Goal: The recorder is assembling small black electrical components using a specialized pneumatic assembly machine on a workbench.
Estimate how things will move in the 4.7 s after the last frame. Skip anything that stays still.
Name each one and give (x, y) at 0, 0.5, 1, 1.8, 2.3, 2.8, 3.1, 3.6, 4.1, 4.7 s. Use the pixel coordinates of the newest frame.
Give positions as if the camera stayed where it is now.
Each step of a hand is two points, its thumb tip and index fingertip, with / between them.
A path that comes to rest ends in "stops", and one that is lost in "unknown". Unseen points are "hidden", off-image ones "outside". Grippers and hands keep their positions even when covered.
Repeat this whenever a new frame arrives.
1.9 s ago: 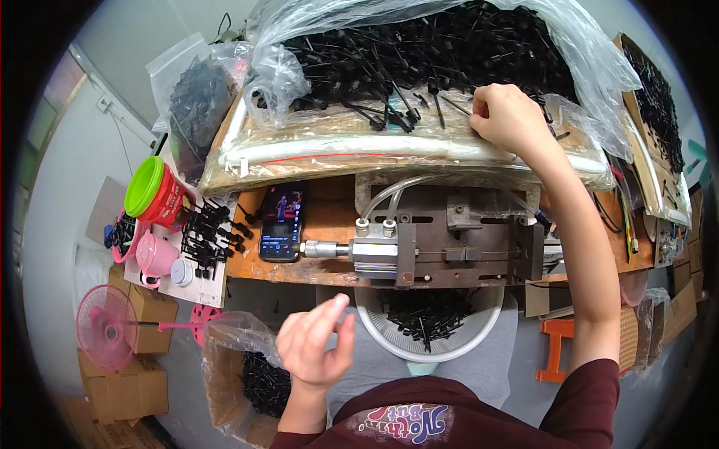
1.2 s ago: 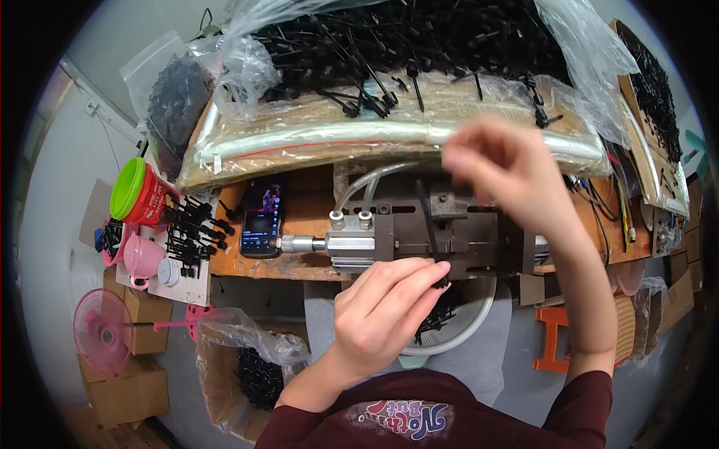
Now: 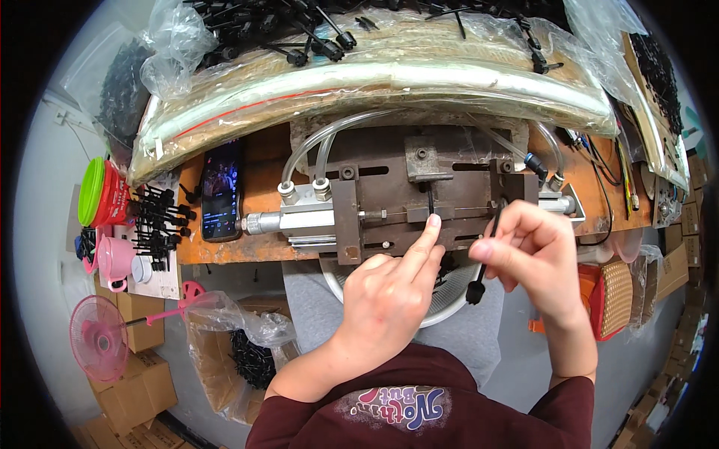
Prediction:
black plastic stem component: (485, 256) (466, 281) (459, 296) (462, 293) (462, 292) (457, 295) (455, 295) (431, 215) (435, 202) hidden
left hand: (428, 273)/(432, 253) (441, 339)/(457, 321) (439, 350)/(448, 331) (434, 355)/(447, 336) (432, 355)/(443, 335) (429, 357)/(438, 336) (427, 355)/(437, 335) (428, 280)/(433, 261) (433, 268)/(434, 252) (182, 254)/(161, 254)
right hand: (471, 243)/(491, 250) (477, 262)/(468, 268) (477, 250)/(459, 259) (486, 250)/(464, 255) (482, 258)/(462, 260) (475, 268)/(456, 267) (472, 269)/(454, 269) (487, 270)/(486, 254) (414, 14)/(413, 4) (399, 23)/(392, 18)

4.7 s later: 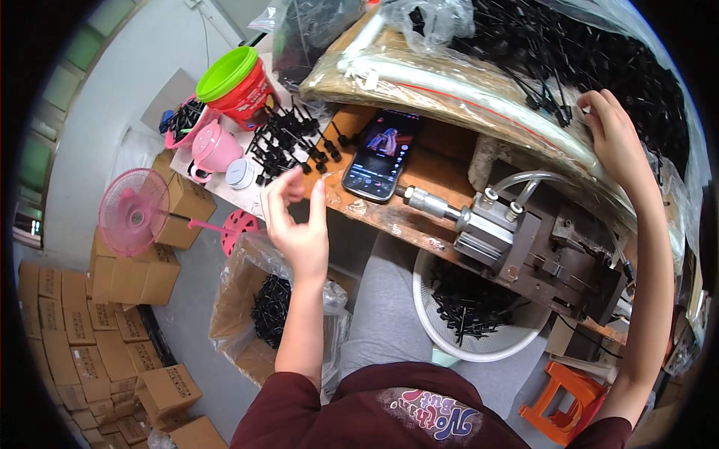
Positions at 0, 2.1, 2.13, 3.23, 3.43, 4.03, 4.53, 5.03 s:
black plastic stem component: hidden (522, 333) (522, 333) (521, 336) (520, 336) (525, 326) (550, 271) (552, 264)
left hand: (320, 184)/(300, 173) (511, 321)/(487, 339) (511, 320)/(487, 338) (510, 323)/(489, 338) (512, 322)/(491, 337) (527, 347)/(517, 321) (525, 323)/(536, 307) (532, 316)/(538, 301)
right hand: (591, 115)/(587, 107) (550, 328)/(546, 321) (550, 329)/(546, 321) (539, 335)/(538, 327) (537, 335)/(536, 326) (557, 324)/(557, 311) (582, 332)/(617, 306) (590, 342)/(610, 318)

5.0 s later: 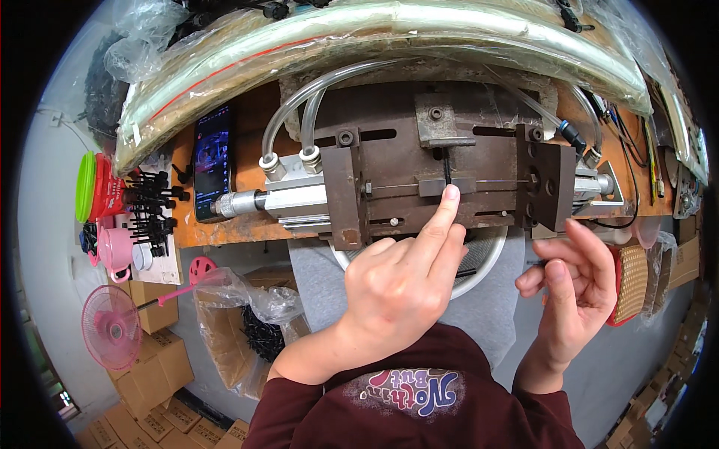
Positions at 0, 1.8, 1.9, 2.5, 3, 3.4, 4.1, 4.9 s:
black plastic stem component: hidden (492, 285) (490, 291) (484, 296) (477, 277) (447, 182) (449, 173) hidden
left hand: (453, 254)/(448, 235) (441, 338)/(464, 315) (442, 351)/(466, 332) (444, 361)/(461, 340) (441, 346)/(453, 325) (442, 259)/(448, 241) (444, 250)/(449, 231) (454, 341)/(473, 310)
right hand: (552, 264)/(571, 217) (519, 252)/(507, 243) (520, 248)/(504, 243) (505, 266)/(493, 268) (480, 276)/(474, 271) (479, 275)/(479, 263) (416, 7)/outside outside

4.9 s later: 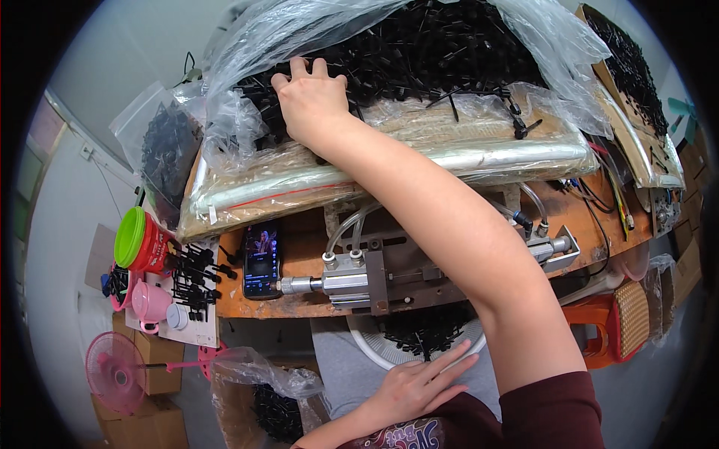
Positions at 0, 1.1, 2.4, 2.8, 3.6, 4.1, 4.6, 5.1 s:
black plastic stem component: hidden hidden hidden (453, 277) (443, 271) (441, 266) (443, 265) (439, 311)
black plastic stem component: hidden hidden hidden hidden (519, 291) (504, 304) (504, 314) (488, 308)
black plastic stem component: hidden hidden hidden hidden (536, 288) (525, 298) (526, 298) (508, 298)
left hand: (458, 387)/(469, 358) (464, 390)/(474, 364) (457, 389)/(466, 361) (438, 327)/(427, 282) (451, 323)/(450, 308) (449, 317)/(447, 301) (446, 315)/(446, 302) (468, 365)/(481, 342)
right hand: (299, 108)/(288, 82) (429, 127)/(415, 79) (495, 102)/(504, 113) (473, 289)/(475, 277) (517, 300)/(504, 303) (502, 315)/(489, 314) (499, 316)/(499, 324) (494, 302)/(485, 312)

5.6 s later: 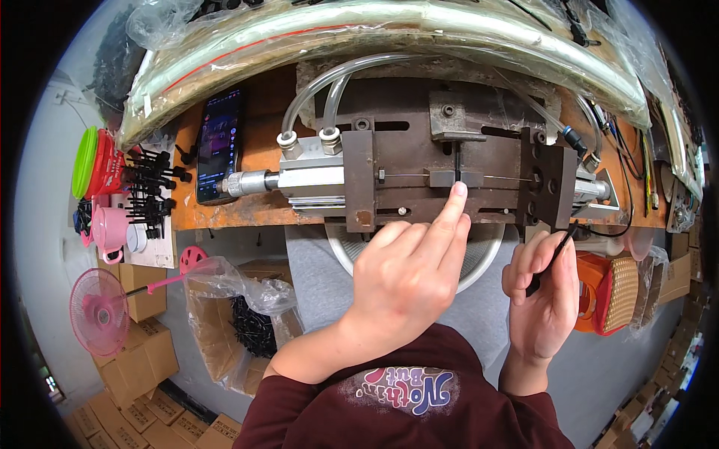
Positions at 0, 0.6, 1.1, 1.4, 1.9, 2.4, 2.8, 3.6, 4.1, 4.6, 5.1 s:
black plastic stem component: (458, 173) (458, 172) (456, 195) hidden hidden hidden hidden hidden hidden hidden hidden
black plastic stem component: (553, 258) (538, 284) (512, 260) (498, 268) (494, 266) (464, 275) (212, 305) (170, 191) (165, 189) stops
left hand: (451, 248)/(458, 222) (451, 245)/(459, 223) (465, 322)/(490, 305) (458, 325)/(481, 310) (459, 329)/(476, 314) (432, 334)/(442, 320) (243, 325)/(208, 317) (180, 195)/(176, 194) (188, 226)/(172, 218) (330, 275)/(324, 260) (373, 287)/(378, 276)
right hand: (573, 246)/(541, 267) (535, 289)/(534, 277) (501, 265)/(512, 268) (486, 271)/(501, 273) (483, 278)/(487, 278) (485, 233)/(472, 229) unknown

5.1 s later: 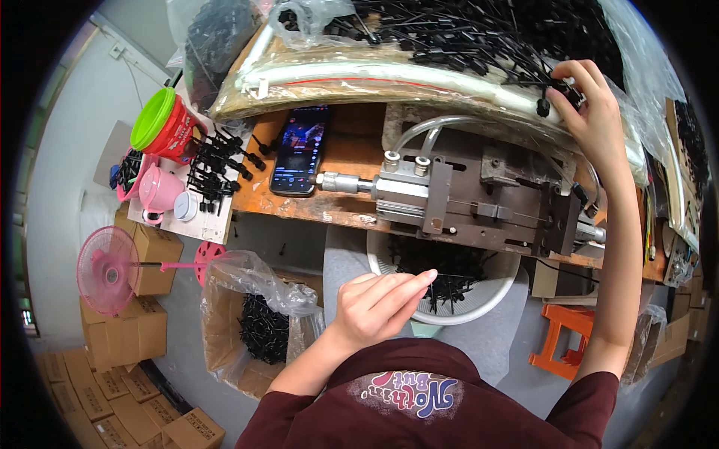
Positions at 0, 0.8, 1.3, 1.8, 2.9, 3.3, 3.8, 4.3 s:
black plastic stem component: (544, 99) (544, 99) (551, 98) (561, 98) (492, 209) (494, 206) (497, 207) (493, 229)
bunch of black stem components: hidden (579, 93) (602, 103) (625, 116) (621, 210) (590, 245) (572, 266) (524, 282)
left hand: (418, 287)/(430, 273) (483, 297)/(506, 282) (561, 126)/(558, 117) (576, 128)/(556, 101) (483, 263)/(489, 247) (486, 261)/(490, 245) (487, 261)/(491, 244) (521, 300)/(528, 258)
right hand: (554, 91)/(560, 73) (570, 91)/(570, 73) (599, 98)/(601, 80) (615, 108)/(619, 94) (610, 198)/(628, 183) (564, 237)/(596, 225) (548, 256)/(578, 248) (510, 280)/(533, 269)

